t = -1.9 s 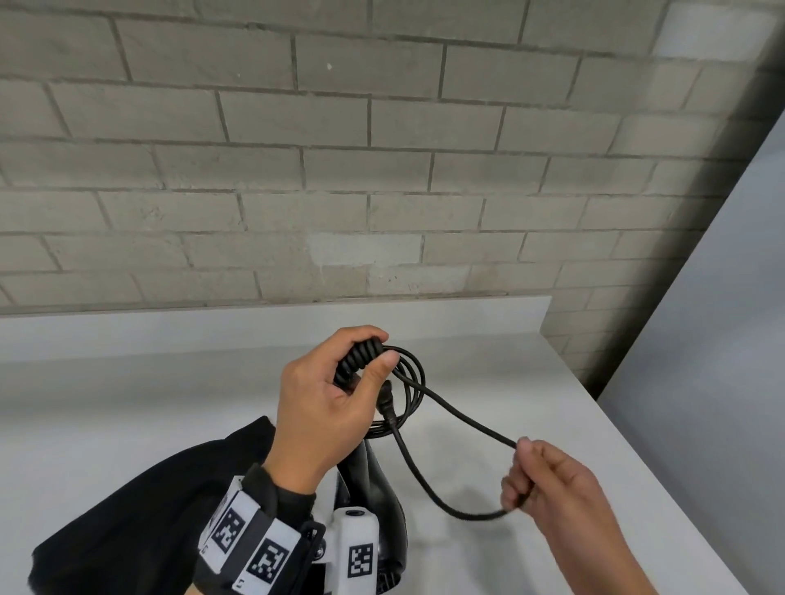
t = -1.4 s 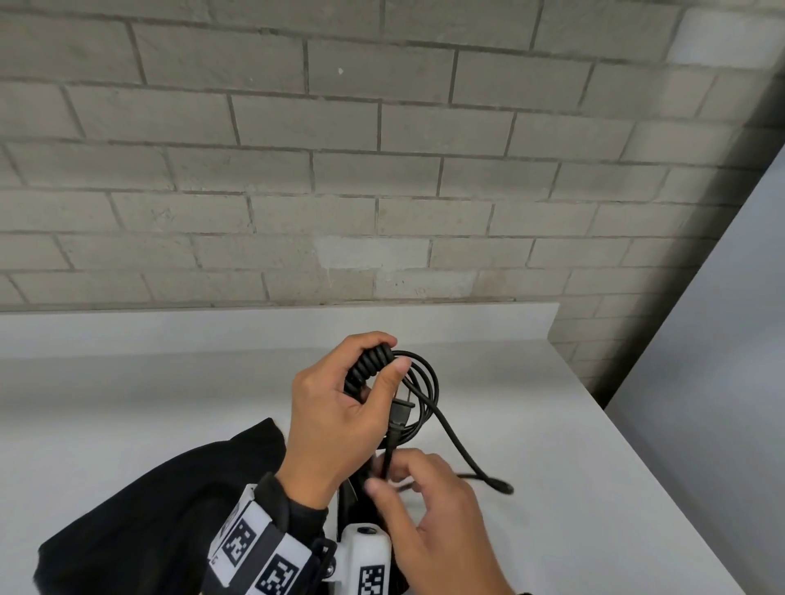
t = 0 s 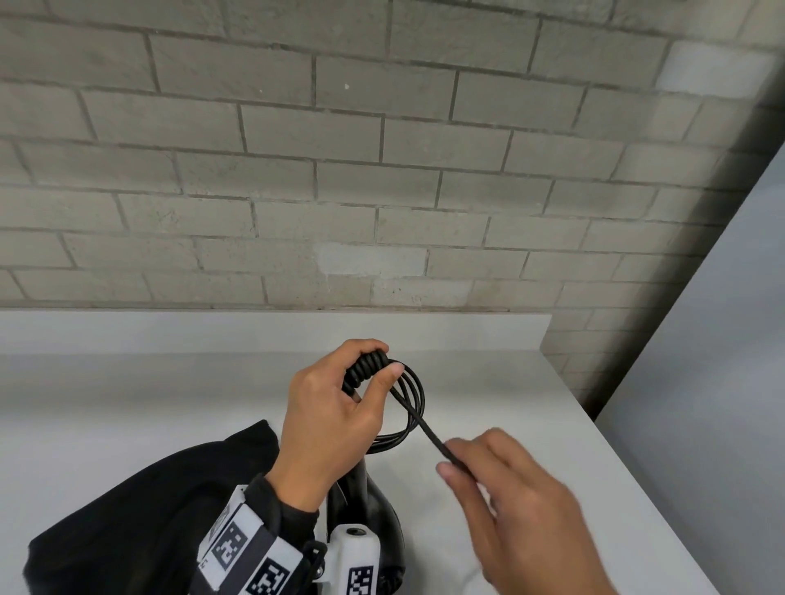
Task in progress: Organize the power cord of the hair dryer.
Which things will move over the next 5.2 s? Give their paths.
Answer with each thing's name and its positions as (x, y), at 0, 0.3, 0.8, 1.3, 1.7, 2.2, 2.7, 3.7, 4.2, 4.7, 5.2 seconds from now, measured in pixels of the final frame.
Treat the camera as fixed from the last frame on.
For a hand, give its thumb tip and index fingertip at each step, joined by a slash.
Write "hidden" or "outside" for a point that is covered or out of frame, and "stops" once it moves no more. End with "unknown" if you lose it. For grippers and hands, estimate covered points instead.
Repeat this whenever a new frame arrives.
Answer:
black hair dryer: (374, 521) (382, 530) (375, 528) (374, 523) (376, 537) (375, 528) (379, 506) (373, 502) (381, 516) (388, 519) (386, 522)
black coiled power cord: (388, 399) (411, 431) (417, 437) (408, 414) (407, 401) (405, 403) (410, 401) (382, 387) (391, 388) (415, 414) (423, 433)
left hand: (401, 365)/(390, 351) (423, 403)/(420, 378) (431, 415)/(417, 385) (421, 375)/(403, 364) (416, 373)/(408, 366) (421, 378)/(405, 351) (420, 364)/(412, 347) (382, 351)/(376, 337) (394, 359)/(386, 342) (427, 383)/(425, 356) (446, 421)/(432, 389)
right hand: (438, 475)/(432, 462) (493, 370)/(479, 382) (433, 392)/(425, 384) (410, 454)/(406, 428) (420, 429)/(444, 393) (415, 407)/(420, 437) (448, 413)/(451, 435) (483, 496)/(498, 518) (501, 426)/(496, 449) (533, 355)/(528, 358) (476, 316)/(469, 331)

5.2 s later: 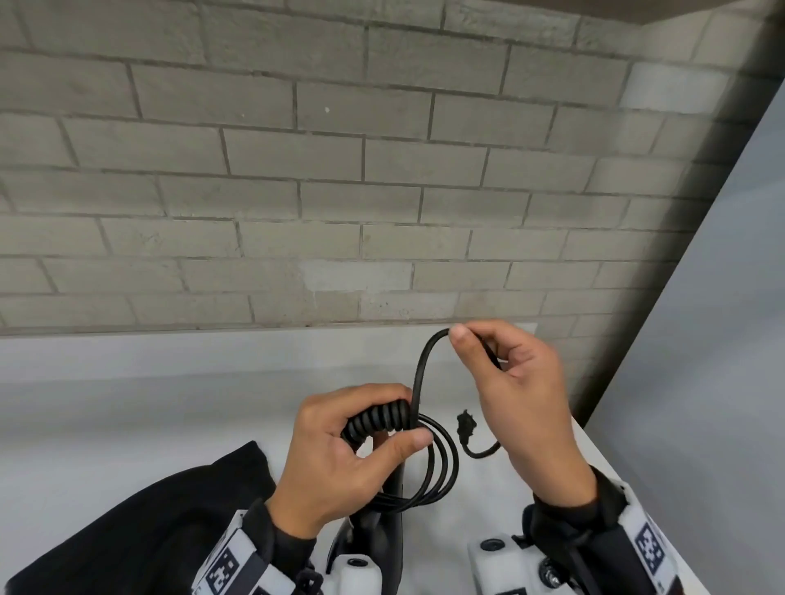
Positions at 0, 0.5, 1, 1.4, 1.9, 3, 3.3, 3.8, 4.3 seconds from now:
black coiled power cord: (408, 448) (399, 436) (390, 427) (389, 410) (385, 415) (364, 408) (365, 409) (386, 422) (396, 447)
left hand: (430, 436)/(416, 404) (409, 406)/(401, 387) (403, 388)/(384, 377) (405, 390)/(387, 373) (395, 387)/(371, 373) (355, 377)/(350, 356) (361, 379)/(355, 361) (392, 391)/(379, 360) (424, 447)/(400, 409)
right hand: (456, 330)/(451, 345) (421, 431)/(394, 446) (391, 455)/(380, 448) (405, 428)/(405, 407) (412, 415)/(411, 450) (437, 520)/(455, 516) (507, 427)/(475, 438) (434, 438)/(431, 428) (428, 371)/(418, 387)

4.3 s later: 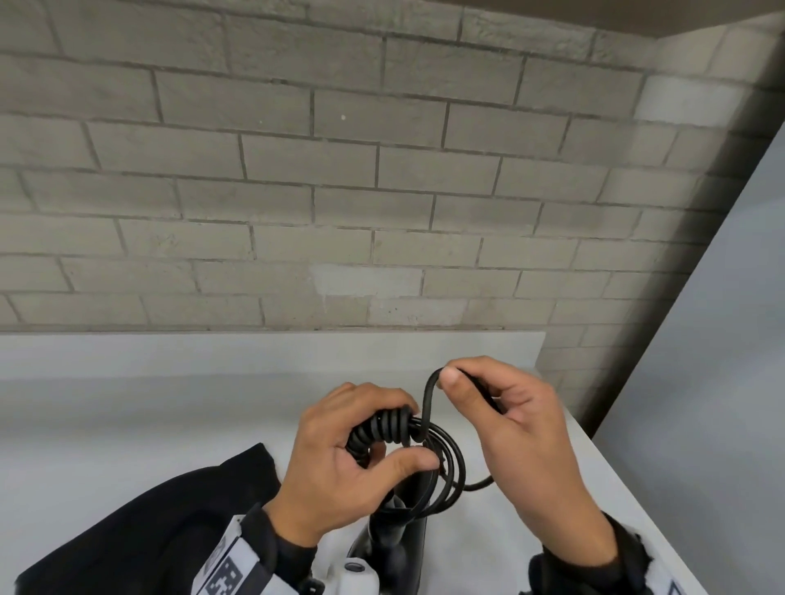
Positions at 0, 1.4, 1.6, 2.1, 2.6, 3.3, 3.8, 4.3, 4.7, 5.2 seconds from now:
black hair dryer: (392, 552) (396, 567) (394, 571) (383, 557) (384, 558) (397, 561) (376, 543) (389, 547) (383, 544) (395, 565)
black coiled power cord: (411, 454) (424, 480) (423, 473) (418, 444) (409, 420) (415, 419) (401, 428) (417, 429) (386, 416) (415, 448)
left hand: (439, 454)/(415, 415) (433, 447)/(422, 440) (432, 445)/(422, 429) (426, 409)/(426, 385) (411, 387)/(417, 394) (429, 397)/(422, 367) (403, 389)/(400, 376) (416, 394)/(411, 383) (380, 379)/(375, 368) (422, 416)/(419, 396)
right hand: (444, 378)/(434, 394) (446, 405)/(435, 391) (455, 433)/(430, 424) (429, 462)/(422, 450) (414, 439)/(417, 415) (413, 428)/(419, 457) (436, 464)/(426, 454) (531, 410)/(489, 446) (518, 491)/(482, 492) (534, 376)/(528, 392)

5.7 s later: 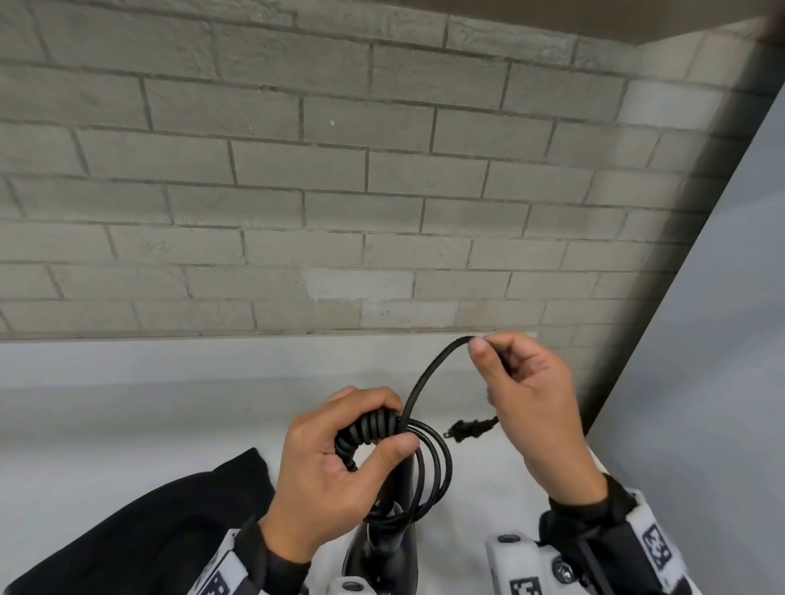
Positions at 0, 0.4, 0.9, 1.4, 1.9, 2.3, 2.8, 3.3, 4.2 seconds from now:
black hair dryer: (385, 558) (382, 555) (388, 565) (386, 566) (386, 566) (381, 568) (374, 564) (376, 566) (399, 584)
black coiled power cord: (402, 456) (390, 442) (408, 455) (405, 446) (406, 443) (398, 441) (396, 441) (390, 441) (415, 462)
left hand: (415, 436)/(404, 415) (393, 415)/(389, 401) (419, 431)/(411, 415) (414, 426)/(404, 406) (416, 421)/(401, 396) (413, 418)/(396, 396) (404, 414)/(389, 396) (408, 412)/(389, 395) (417, 435)/(419, 360)
right hand: (475, 345)/(470, 359) (460, 422)/(444, 442) (413, 438)/(393, 437) (420, 448)/(404, 453) (423, 473)/(458, 395) (399, 484)/(404, 454) (407, 500)/(420, 415) (425, 442)/(418, 423) (490, 205)/(476, 226)

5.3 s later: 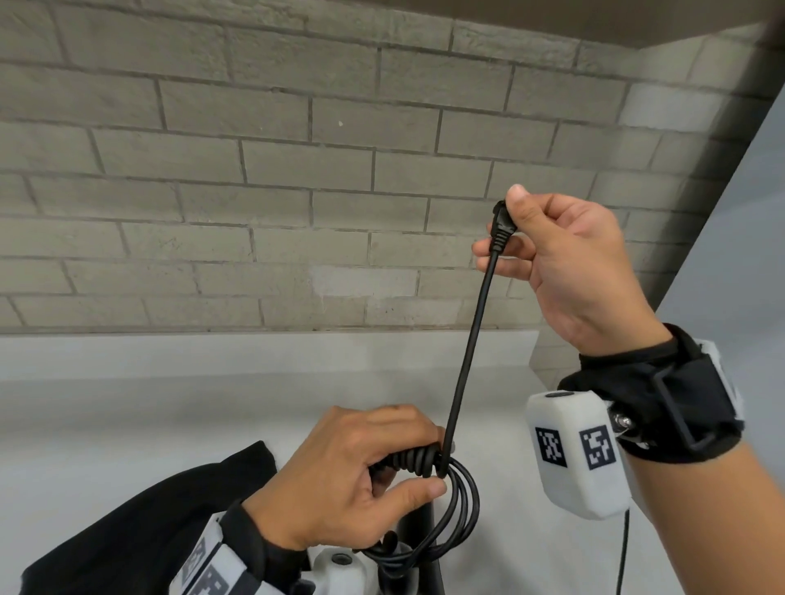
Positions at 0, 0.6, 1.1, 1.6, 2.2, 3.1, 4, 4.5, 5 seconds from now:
black coiled power cord: (429, 491) (421, 488) (408, 463) (412, 457) (413, 463) (420, 461) (429, 453) (450, 467) (437, 454)
left hand: (447, 477)/(451, 452) (435, 480)/(429, 474) (417, 442)/(416, 432) (417, 431)/(414, 417) (421, 443)/(428, 418) (427, 418)/(435, 416) (429, 420)/(426, 427) (458, 439)/(468, 389) (462, 447)/(445, 377)
right hand: (513, 188)/(505, 212) (528, 294)/(519, 306) (453, 449)/(446, 431) (414, 473)/(404, 439) (391, 542)/(421, 463) (415, 502)/(447, 438) (539, 409)/(523, 398) (501, 319)/(488, 330) (521, 305)/(492, 307)

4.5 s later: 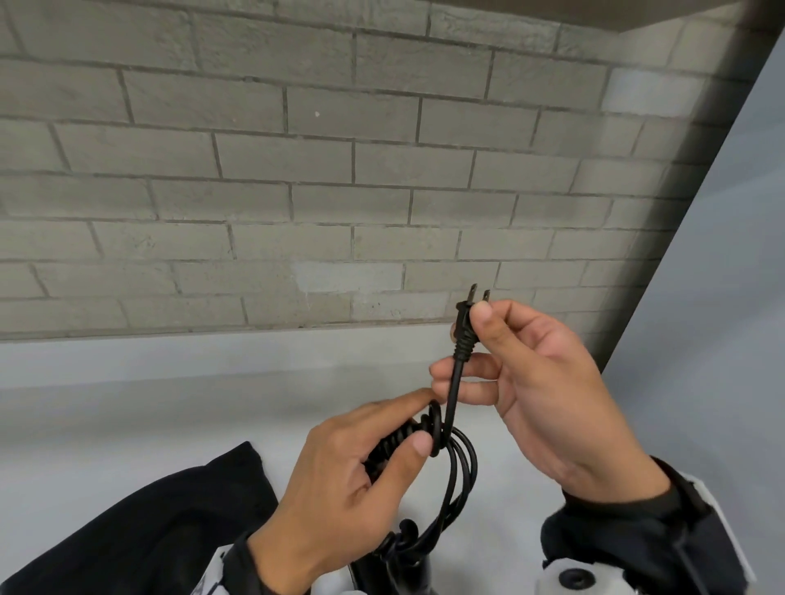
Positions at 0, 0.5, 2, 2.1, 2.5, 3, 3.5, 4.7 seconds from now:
black hair dryer: (390, 572) (390, 561) (393, 575) (391, 578) (389, 579) (392, 586) outside (406, 576)
black coiled power cord: (427, 466) (413, 453) (401, 467) (401, 470) (396, 473) (390, 478) (416, 500) (497, 464)
left hand: (435, 437)/(446, 385) (439, 445)/(423, 373) (431, 448)/(425, 419) (428, 444)/(420, 417) (427, 445)/(419, 414) (424, 445)/(418, 426) (453, 457)/(435, 411) (457, 508)/(468, 458)
right hand: (477, 313)/(465, 324) (496, 298)/(469, 301) (439, 419)/(436, 405) (439, 420)/(431, 427) (416, 480)/(398, 447) (401, 484)/(376, 449) (383, 569)/(389, 490) (482, 526)/(497, 469)

